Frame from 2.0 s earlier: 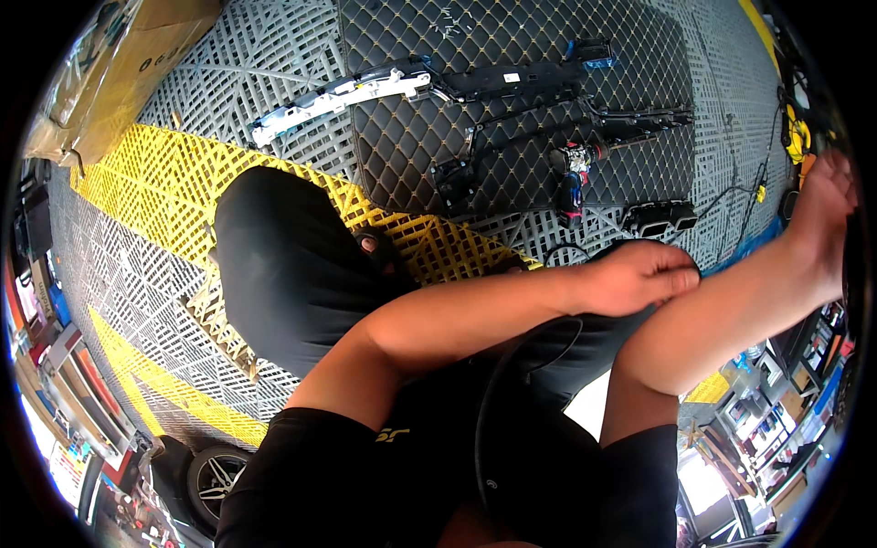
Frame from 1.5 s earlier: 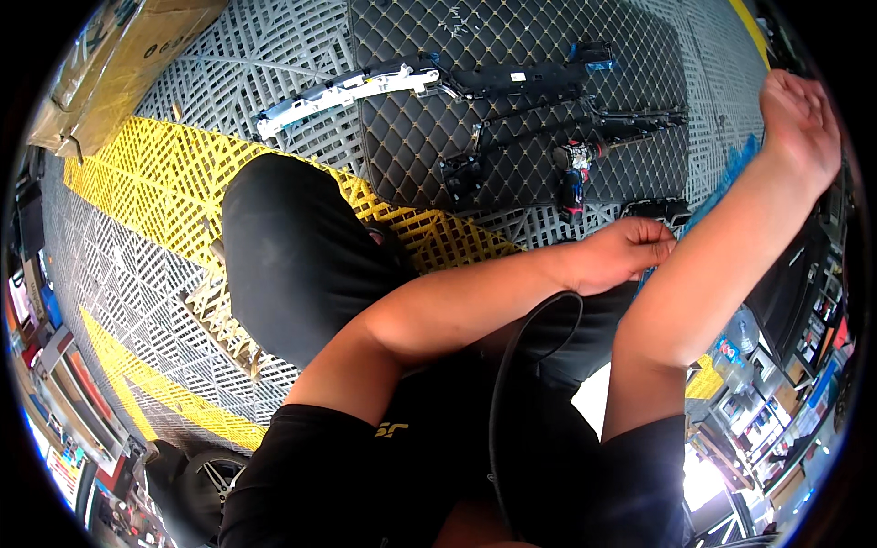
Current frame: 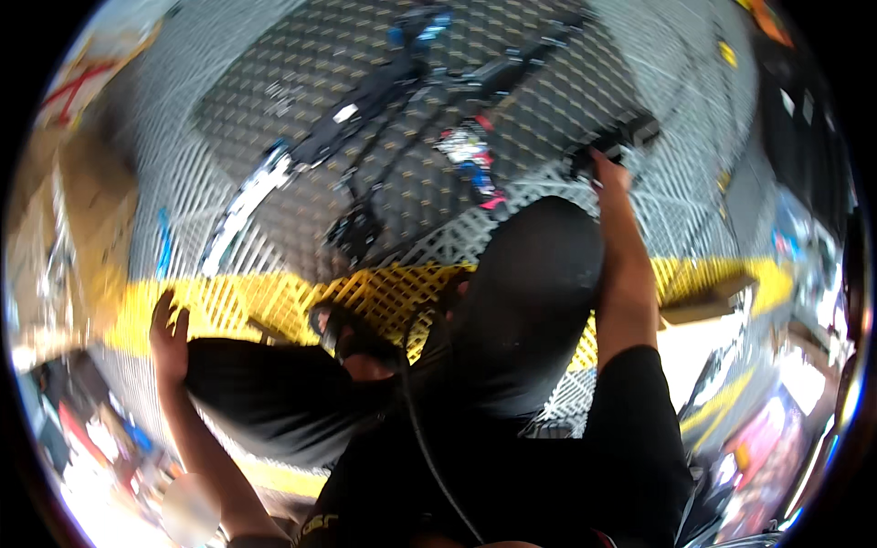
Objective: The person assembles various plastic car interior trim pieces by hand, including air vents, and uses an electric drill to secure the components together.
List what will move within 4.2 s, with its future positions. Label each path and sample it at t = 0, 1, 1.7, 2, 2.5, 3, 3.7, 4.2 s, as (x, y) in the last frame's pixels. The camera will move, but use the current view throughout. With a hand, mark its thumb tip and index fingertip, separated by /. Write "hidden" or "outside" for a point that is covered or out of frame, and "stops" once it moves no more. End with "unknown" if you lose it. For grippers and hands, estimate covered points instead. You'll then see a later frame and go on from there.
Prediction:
long black dashboard trim panel with white bracket: (304, 153) (314, 155) (313, 152) (279, 140) (96, 261) (100, 469) (170, 425) (175, 417)
black double air vent assembly: (612, 144) outside (360, 77) (358, 55) outside hidden (580, 165) (546, 166)
left hand: (181, 312)/(169, 292) (288, 161)/(305, 166) (298, 152)/(288, 166) (272, 136)/(246, 157) (82, 262)/(56, 289) (91, 471)/(76, 466) (155, 437)/(153, 424) (157, 424)/(150, 411)
right hand: (593, 146)/(600, 162) (403, 78)/(409, 19) (401, 113)/(390, 65) (412, 104)/(400, 48) (490, 82)/outside unknown

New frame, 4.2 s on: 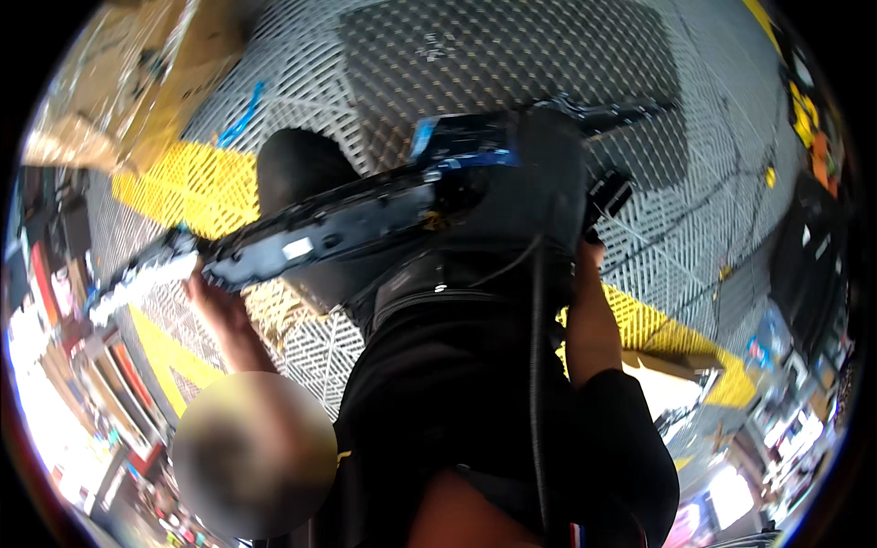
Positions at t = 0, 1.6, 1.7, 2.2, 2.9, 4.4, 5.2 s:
long black dashboard trim panel with white bracket: (226, 260) (187, 261) (186, 261) (203, 253) (231, 236) (264, 230) (277, 234)
black double air vent assembly: (606, 199) hidden hidden (595, 250) hidden (593, 202) (491, 131)
left hand: (197, 261)/(189, 249) (141, 270)/(110, 236) (143, 269)/(112, 235) (170, 248)/(131, 208) (208, 250)/(146, 172) (226, 232)/(225, 225) (255, 224)/(232, 215)
right hand: (572, 229)/(588, 237) (490, 230)/(485, 227) (490, 230)/(481, 226) (493, 117)/(485, 81) (160, 135)/(156, 129) (561, 224)/(578, 233) (553, 196)/(563, 141)

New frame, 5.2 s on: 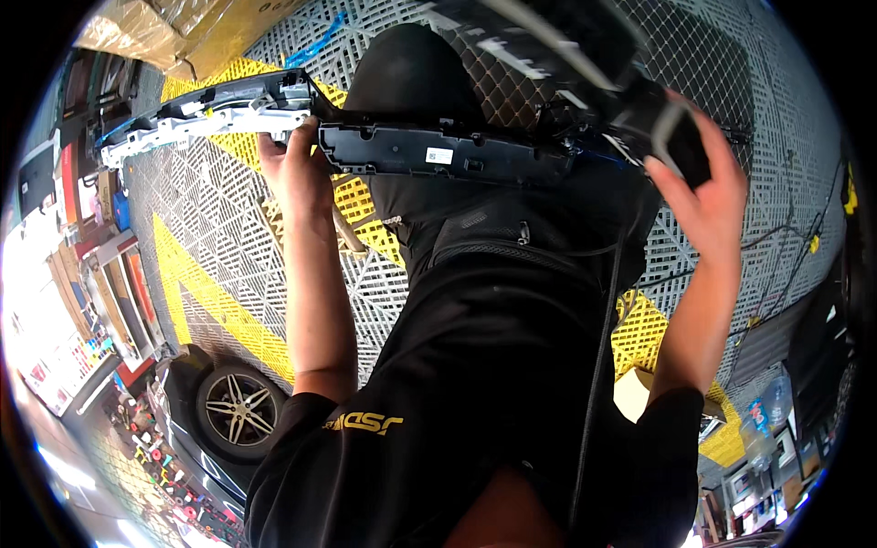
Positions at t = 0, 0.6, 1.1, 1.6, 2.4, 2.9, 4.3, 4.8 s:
long black dashboard trim panel with white bracket: (333, 137) (338, 136) (339, 136) (341, 137) (343, 127) (346, 130) (318, 135) (313, 137)
black double air vent assembly: (603, 85) (465, 83) (450, 85) (461, 90) (433, 108) (430, 103) (422, 94) (433, 102)
left hand: (311, 119)/(285, 106) (314, 122)/(296, 112) (319, 124)/(295, 114) (320, 123)/(299, 116) (326, 120)/(291, 107) (326, 121)/(292, 107) (300, 127)/(293, 116) (296, 128)/(278, 114)
right hand: (661, 161)/(684, 109) (553, 111)/(529, 55) (529, 111)/(503, 58) (533, 116)/(506, 73) (380, 118)/(367, 43) (340, 121)/(351, 73) (571, 102)/(583, 97) (576, 98)/(578, 95)

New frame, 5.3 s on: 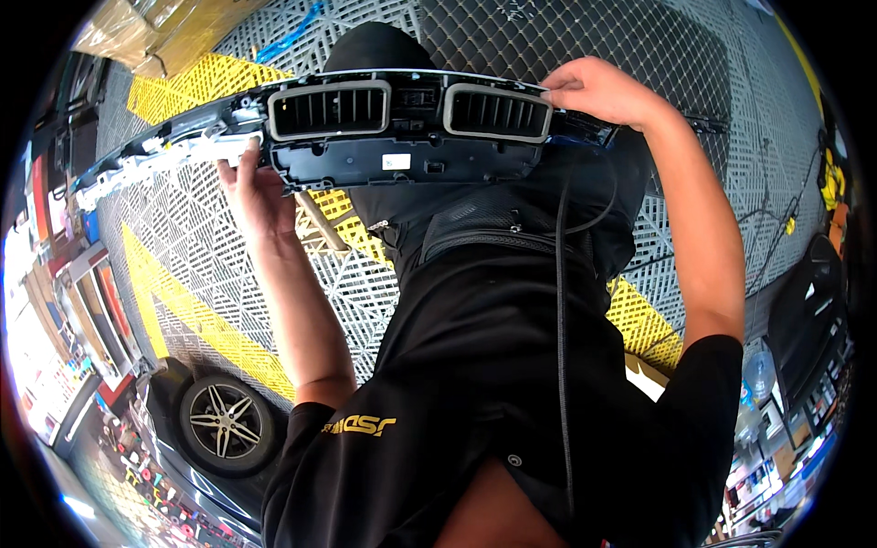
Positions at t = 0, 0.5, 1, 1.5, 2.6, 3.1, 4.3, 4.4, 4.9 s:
long black dashboard trim panel with white bracket: (279, 156) (278, 158) (285, 156) outside (494, 50) stops
black double air vent assembly: (411, 108) (410, 104) (419, 121) outside (559, 32) (552, 39) (555, 27) stops
colorful cordless drill with long bit: hidden hidden hidden hidden (613, 142) (613, 142) (613, 142) (613, 142) (629, 160)
left hand: (254, 143)/(231, 139) (265, 139)/(234, 134) (264, 144)/(228, 141) outside (484, 47)/(468, 51) (479, 59)/(460, 64) (475, 57)/(463, 73) (465, 50)/(448, 62) (501, 21)/(497, 12)
right hand: (547, 98)/(543, 94) (546, 88)/(539, 86) (564, 137)/(548, 108) (639, 30)/(630, 11) (627, 37)/(621, 32) (612, 36)/(606, 30) (654, 124)/(666, 123) (623, 165)/(643, 162) (623, 185)/(646, 171)

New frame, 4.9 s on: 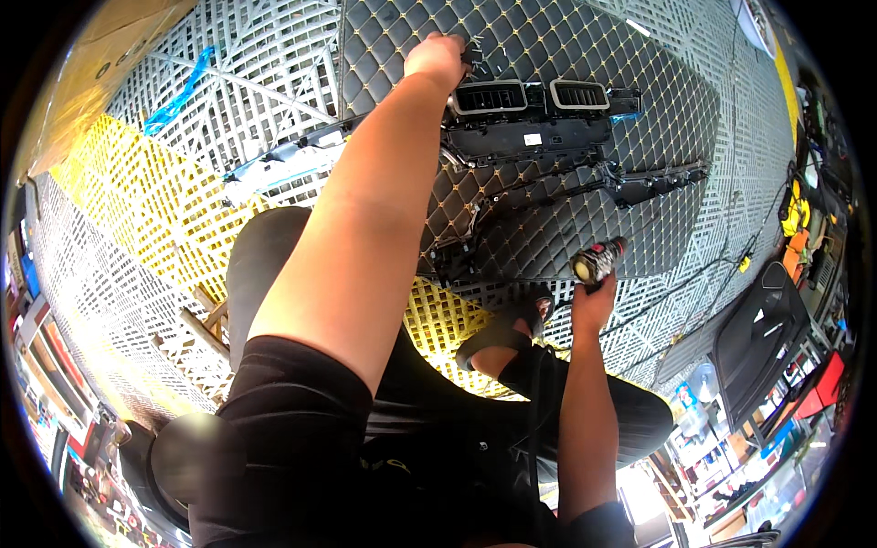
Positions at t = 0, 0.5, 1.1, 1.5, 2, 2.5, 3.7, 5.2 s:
colorful cordless drill with long bit: (595, 266) (654, 349) (727, 436) (703, 462) (699, 418) (729, 312) (593, 103) (538, 114)
small silver screw: hidden hidden hidden hidden (515, 134) (500, 127) (451, 137) hidden
left hand: (459, 67)/(455, 52) (455, 62)/(455, 52) outside/(541, 1) (560, 139)/(580, 148) (519, 123)/(546, 134) (492, 123)/(515, 129) (466, 141)/(462, 138) (483, 147)/(453, 160)
right hand: (583, 283)/(610, 266) (628, 361)/(632, 338) (706, 412)/(721, 352) (674, 450)/(712, 391) (671, 427)/(700, 374) (710, 343)/(710, 295) (627, 190)/(617, 141) (584, 189)/(565, 143)

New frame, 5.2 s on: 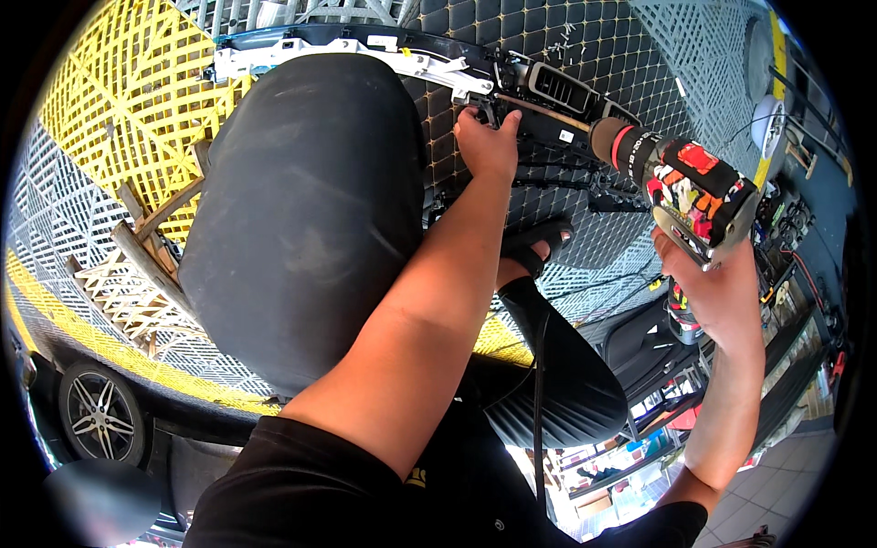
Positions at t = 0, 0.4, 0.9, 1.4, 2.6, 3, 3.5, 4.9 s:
colorful cordless drill with long bit: (696, 203) (693, 191) (717, 188) (717, 380) (604, 377) (616, 386) (675, 347) (671, 342)
small silver screw: hidden hidden hidden hidden (531, 158) (573, 171) hidden hidden
left hand: (516, 117)/(476, 113) (514, 116)/(475, 112) (510, 113)/(472, 112) (512, 139)/(507, 132) (530, 155)/(537, 167) (572, 165)/(576, 178) (620, 142)/(613, 143) (568, 152)/(604, 145)
right hand: (666, 241)/(667, 202) (666, 231)/(662, 191) (686, 235)/(695, 179) (683, 382)/(707, 345) (579, 385)/(583, 358) (597, 392)/(595, 362) (653, 356)/(662, 337) (655, 345)/(657, 326)

